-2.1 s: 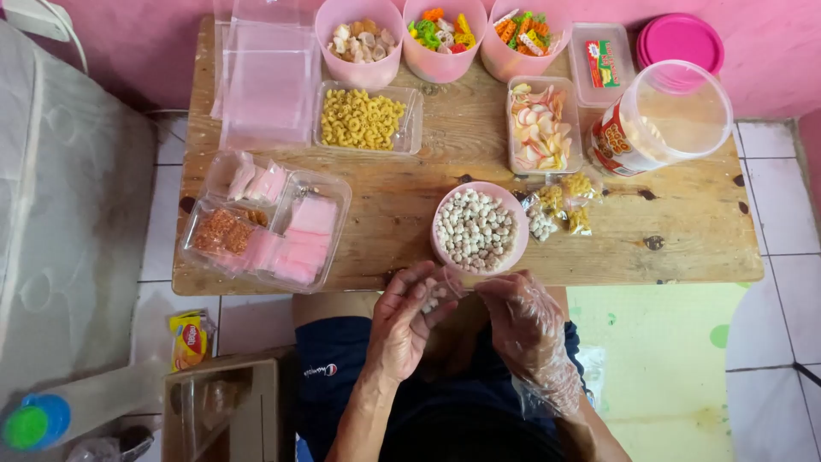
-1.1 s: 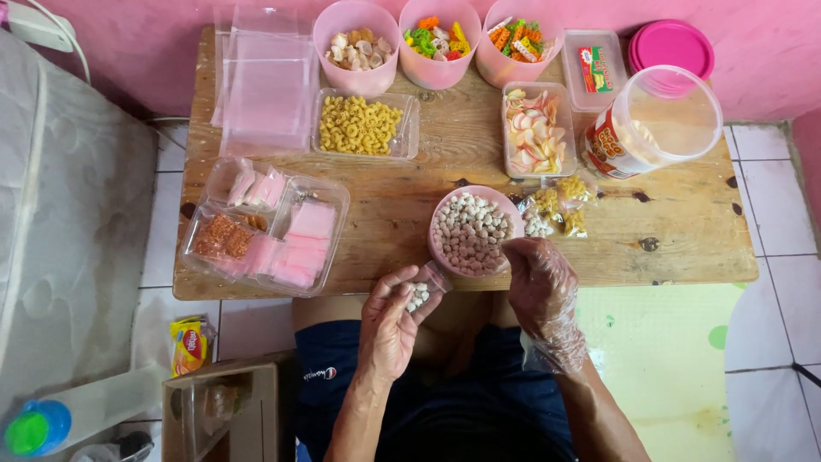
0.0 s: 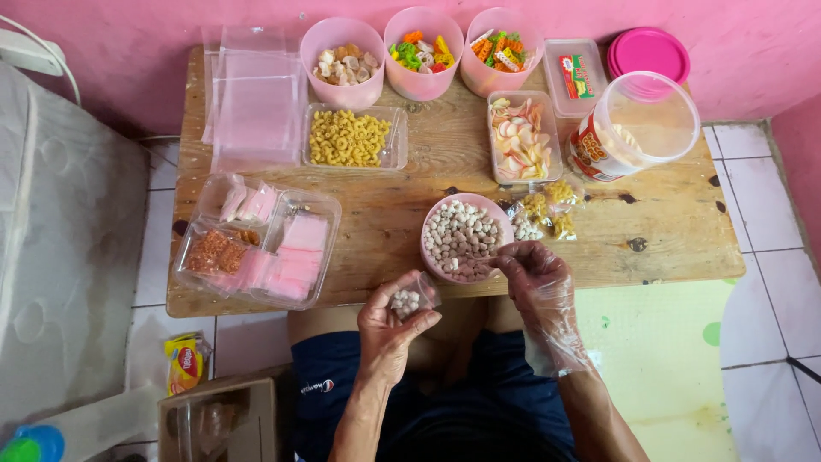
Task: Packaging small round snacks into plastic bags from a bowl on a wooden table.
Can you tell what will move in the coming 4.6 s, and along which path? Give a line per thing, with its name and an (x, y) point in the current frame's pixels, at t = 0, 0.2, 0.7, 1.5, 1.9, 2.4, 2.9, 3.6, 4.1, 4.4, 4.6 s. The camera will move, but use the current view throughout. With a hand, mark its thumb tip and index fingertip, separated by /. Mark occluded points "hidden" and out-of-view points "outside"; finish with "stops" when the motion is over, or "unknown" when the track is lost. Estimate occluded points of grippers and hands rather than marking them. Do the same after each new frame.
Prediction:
clear plastic spoon: (471, 262) (466, 276) (452, 282) (457, 296) (456, 293) (467, 289) (491, 253) (487, 253) (482, 259) (482, 263) (469, 276)
right hand: (497, 256)/(499, 258) (494, 269)/(495, 271) (467, 280)/(465, 278) (485, 292)/(484, 287) (469, 288)/(470, 288) (485, 288)/(484, 286) (512, 249)/(504, 252) (502, 247)/(495, 248) (500, 256)/(495, 254) (506, 253)/(498, 251) (484, 267)/(480, 262)

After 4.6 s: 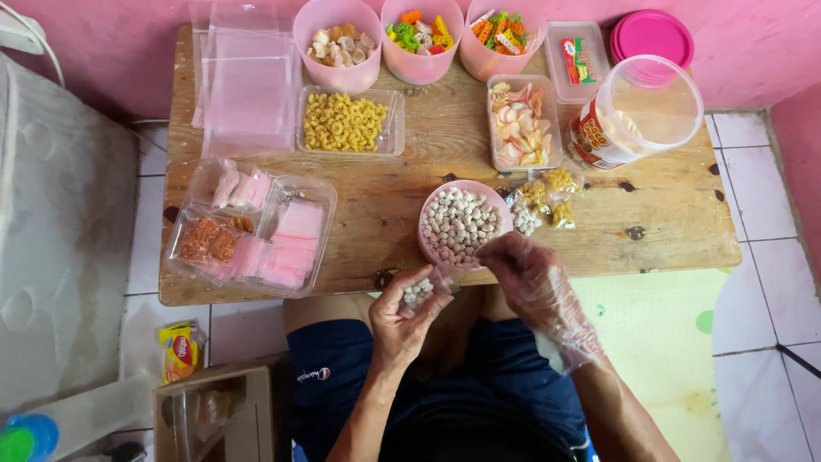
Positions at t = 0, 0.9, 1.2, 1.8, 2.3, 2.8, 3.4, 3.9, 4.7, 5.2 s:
clear plastic spoon: (466, 264) (500, 236) (487, 242) (482, 243) (482, 246) (480, 250) (468, 258) (457, 271) (484, 239) (471, 239)
right hand: (481, 255)/(477, 250) (514, 229)/(511, 233) (502, 236)/(495, 235) (504, 238)/(494, 241) (501, 244)/(495, 248) (496, 244)/(491, 249) (487, 253)/(481, 248) (472, 267)/(470, 268) (500, 235)/(495, 237) (485, 236)/(481, 240)

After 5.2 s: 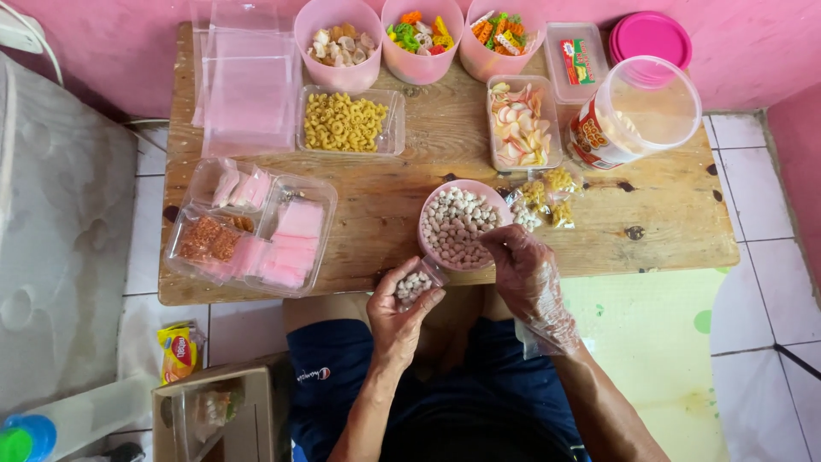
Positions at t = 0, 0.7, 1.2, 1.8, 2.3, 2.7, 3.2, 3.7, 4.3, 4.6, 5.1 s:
small clear bag of white round snacks: (414, 284) (412, 282) (413, 281) (419, 290) (419, 294) (426, 294) (436, 293) (451, 297) (467, 310) stops
clear plastic spoon: (472, 239) (469, 240) (476, 246) (458, 266) (453, 273) (488, 249) (480, 253) hidden hidden hidden hidden
left hand: (443, 291)/(415, 259) (439, 288)/(412, 257) (438, 287)/(414, 258) (442, 295)/(419, 265) (445, 301)/(422, 266) (407, 288)/(420, 269) (439, 299)/(430, 274) (460, 309)/(445, 278) (459, 304)/(457, 302) (460, 310)/(459, 303) (450, 304)/(447, 299)
right hand: (486, 236)/(483, 240) (485, 238)/(476, 236) (492, 243)/(485, 242) (474, 263)/(472, 258) (467, 274)/(462, 275) (501, 255)/(501, 246) (493, 265)/(489, 256) (472, 298)/(479, 298) (474, 312)/(471, 290) (464, 309)/(469, 298) (457, 325)/(458, 296)

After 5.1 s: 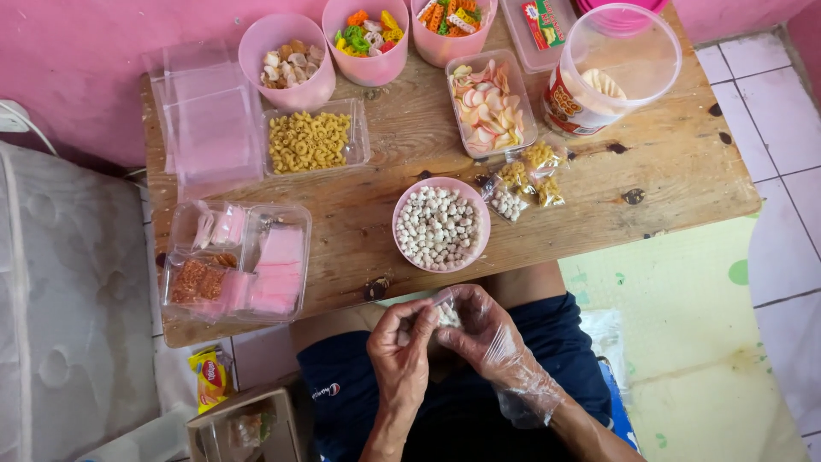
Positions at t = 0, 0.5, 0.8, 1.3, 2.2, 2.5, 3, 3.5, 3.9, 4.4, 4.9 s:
small clear bag of white round snacks: (444, 314) (443, 330) (444, 324) (457, 332) (459, 333) (466, 338) (466, 354) (480, 352) (485, 326) (504, 197) (504, 197)
left hand: (433, 310)/(431, 305) (434, 317)/(434, 315) (444, 326)/(431, 302) (444, 327)/(434, 306) (446, 327)/(435, 304) (450, 334)/(442, 307) (437, 340)/(427, 321) (451, 345)/(440, 323) (437, 329)/(436, 314) (363, 282)/(349, 264) (349, 281)/(330, 259)
right hand: (439, 333)/(439, 301) (446, 320)/(440, 314) (450, 316)/(445, 310) (456, 314)/(458, 309) (455, 316)/(463, 310) (461, 324)/(468, 320) (457, 330)/(463, 313) (476, 327)/(482, 325) (470, 333)/(476, 319) (496, 234)/(542, 193) (483, 238)/(507, 197)

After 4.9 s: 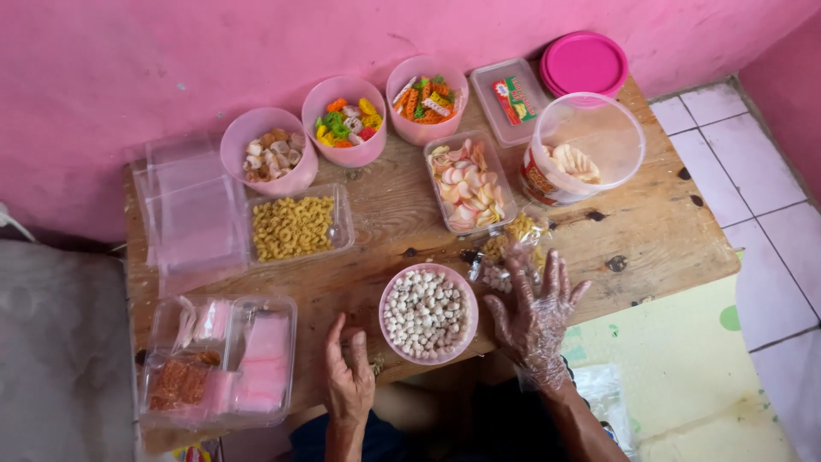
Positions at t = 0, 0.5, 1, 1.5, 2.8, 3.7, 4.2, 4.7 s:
small empty clear plastic bag: hidden hidden hidden hidden hidden (271, 286) (397, 360) (425, 382)
left hand: (358, 339)/(340, 316) (325, 308)/(320, 287) (301, 331)/(302, 297) (296, 319)/(287, 298) (297, 318)/(295, 295) (264, 304)/(266, 265) (391, 362)/(383, 353) (444, 389)/(419, 376)
right hand: (488, 298)/(511, 259) (505, 290)/(542, 252) (509, 283)/(543, 248) (502, 287)/(538, 253) (503, 283)/(534, 254) (505, 286)/(539, 253) (510, 331)/(536, 307) (452, 384)/(463, 396)

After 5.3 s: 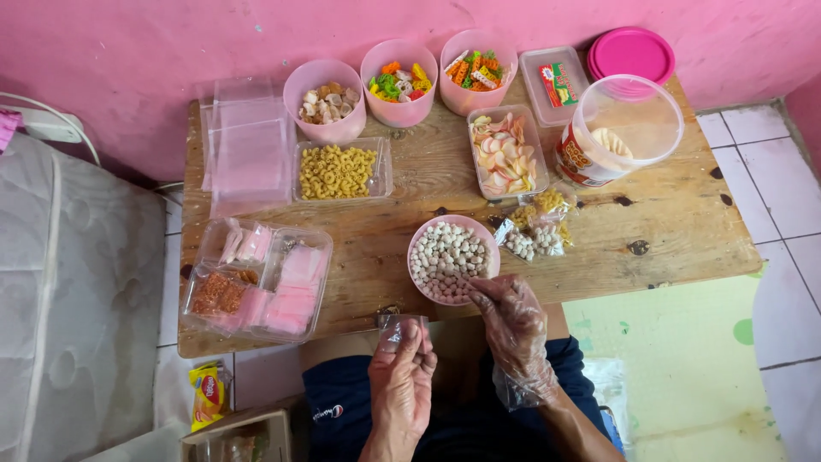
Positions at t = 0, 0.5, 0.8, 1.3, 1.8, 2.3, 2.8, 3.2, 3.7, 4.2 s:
clear plastic spoon: (467, 282) (504, 369) (490, 357) (505, 326) (501, 329) (496, 328) (503, 326) (493, 325) stops
small empty clear plastic bag: (402, 335) (413, 337) (411, 334) (433, 341) (450, 346) (450, 347) (428, 346) stops
left hand: (415, 326)/(412, 323) (424, 336)/(419, 328) (423, 331)/(417, 328) (442, 338)/(443, 335) (454, 339)/(458, 345) (450, 341)/(453, 337) (446, 345)/(435, 336) (438, 339)/(435, 337) stops
right hand: (477, 295)/(475, 282) (505, 346)/(516, 343) (487, 345)/(474, 327) (492, 335)/(486, 341) (490, 334)/(487, 345) (482, 334)/(481, 346) (480, 336)/(477, 341) (477, 333)/(475, 343) stops

